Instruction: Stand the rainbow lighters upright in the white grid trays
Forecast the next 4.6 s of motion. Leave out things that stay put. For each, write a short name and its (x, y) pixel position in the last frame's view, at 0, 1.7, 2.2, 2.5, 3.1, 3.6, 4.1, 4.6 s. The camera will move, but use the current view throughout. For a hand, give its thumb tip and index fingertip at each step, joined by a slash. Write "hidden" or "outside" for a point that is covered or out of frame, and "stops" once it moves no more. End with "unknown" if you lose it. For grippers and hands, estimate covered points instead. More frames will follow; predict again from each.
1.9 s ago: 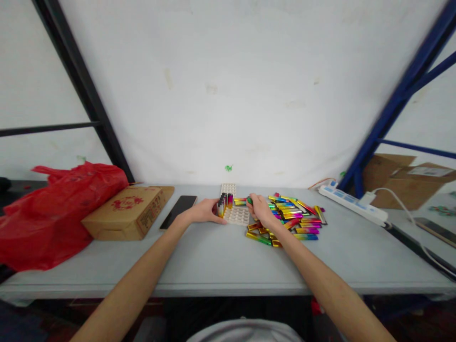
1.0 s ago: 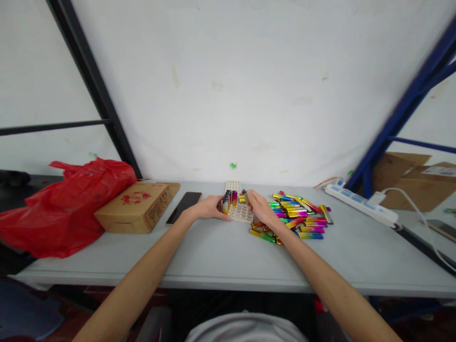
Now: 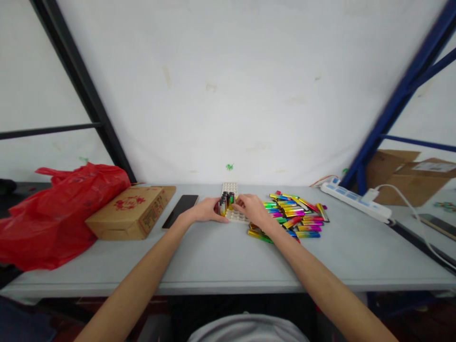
blue and gold lighter: hidden (255, 195) (251, 197) (252, 201) (247, 200) (237, 202) (232, 204) (230, 204)
right hand: (233, 205)/(237, 205) (255, 184)/(252, 193) (242, 191)/(248, 202) (241, 196)/(249, 208) (238, 197)/(241, 205) (233, 198)/(239, 209) (228, 204)/(235, 202) (227, 205)/(236, 203)

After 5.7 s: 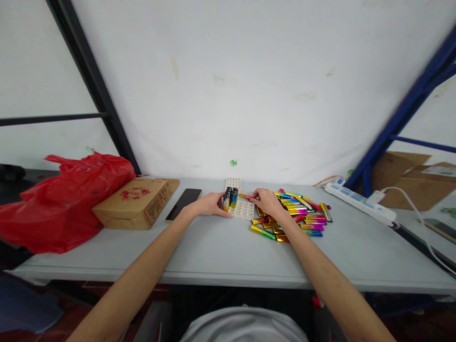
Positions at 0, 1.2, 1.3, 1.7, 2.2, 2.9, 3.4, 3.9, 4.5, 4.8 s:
red and gold lighter: (247, 197) (258, 190) (258, 191) (257, 193) (255, 195) (243, 202) (240, 201) (236, 201) stops
blue and gold lighter: hidden hidden hidden hidden hidden hidden hidden hidden (279, 193) (266, 188)
right hand: (251, 197)/(254, 198) (249, 184)/(253, 196) (249, 185)/(256, 198) (249, 190)/(255, 199) (248, 191)/(253, 200) (238, 197)/(245, 205) (237, 200)/(243, 205) (237, 200)/(241, 201) (277, 192)/(278, 190) (263, 187)/(264, 187)

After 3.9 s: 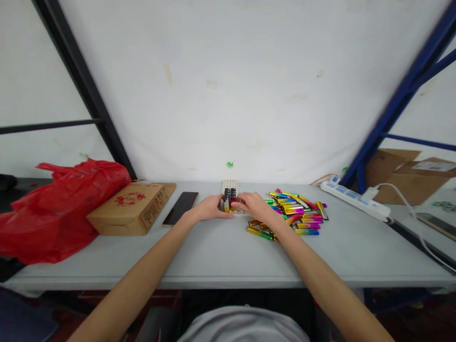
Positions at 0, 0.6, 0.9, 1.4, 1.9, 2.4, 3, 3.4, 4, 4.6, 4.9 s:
blue and gold lighter: hidden (276, 193) (263, 189) (254, 194) (253, 196) (248, 195) (237, 205) (231, 205) (227, 205) stops
right hand: (234, 202)/(238, 203) (274, 193)/(275, 191) (260, 188)/(261, 188) (251, 186)/(250, 193) (245, 193)/(254, 203) (241, 193)/(244, 200) (235, 202)/(243, 210) (230, 211)/(237, 211) (262, 200)/(261, 201) (255, 189)/(255, 187) (248, 189)/(251, 195)

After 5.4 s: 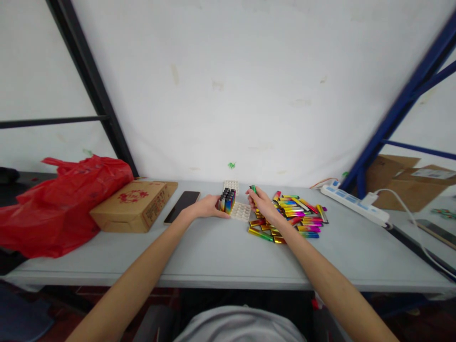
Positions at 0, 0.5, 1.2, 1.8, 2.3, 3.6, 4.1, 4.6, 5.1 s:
green and gold lighter: (254, 193) (253, 198) (253, 198) (244, 200) (239, 199) stops
green and gold lighter: (261, 235) (261, 235) (261, 235) (261, 235) (261, 235) (261, 235) (261, 235) (262, 233) (264, 211)
right hand: (248, 189)/(248, 195) (245, 193)/(254, 204) (245, 195)/(253, 205) (241, 195)/(244, 203) (241, 200)/(243, 203) (244, 198)/(244, 197) (263, 203)/(262, 204) (268, 239)/(264, 234) (268, 208)/(267, 207)

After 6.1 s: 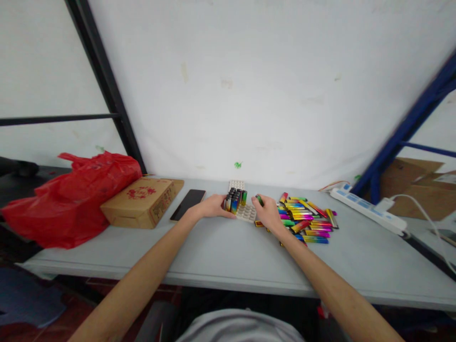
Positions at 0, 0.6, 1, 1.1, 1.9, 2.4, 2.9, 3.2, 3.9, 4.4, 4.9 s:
green and gold lighter: (260, 201) (252, 202) (246, 202) (245, 202) stops
red and gold lighter: hidden hidden hidden hidden hidden (263, 211) (257, 191) (258, 197) (260, 203) (255, 201) (248, 204)
right hand: (253, 197)/(259, 207) (249, 197)/(250, 203) (245, 202)/(248, 206) (245, 202)/(248, 205) (267, 214)/(267, 214) (258, 216)/(258, 212) (260, 193)/(263, 193) (253, 197)/(252, 193) (251, 200)/(260, 211) (249, 199)/(251, 206) (246, 202)/(249, 207)

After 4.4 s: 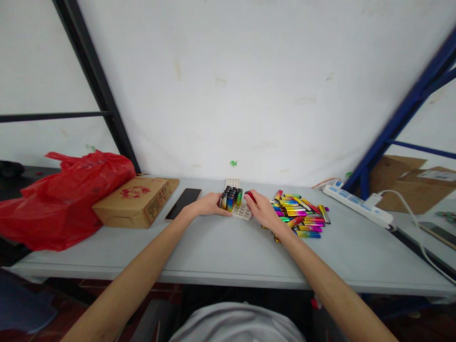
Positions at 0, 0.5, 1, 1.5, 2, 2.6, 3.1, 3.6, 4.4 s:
red and gold lighter: (251, 199) (243, 202) (240, 200) stops
silver and gold lighter: hidden hidden hidden hidden hidden (299, 196) (262, 188) (262, 194) (259, 193)
right hand: (245, 197)/(247, 204) (241, 200)/(245, 205) (240, 201)/(242, 204) (237, 205)/(240, 205) (292, 196)/(294, 194) (298, 198)/(298, 196) (265, 184)/(269, 187) (257, 190)/(258, 195) (252, 191)/(256, 201)

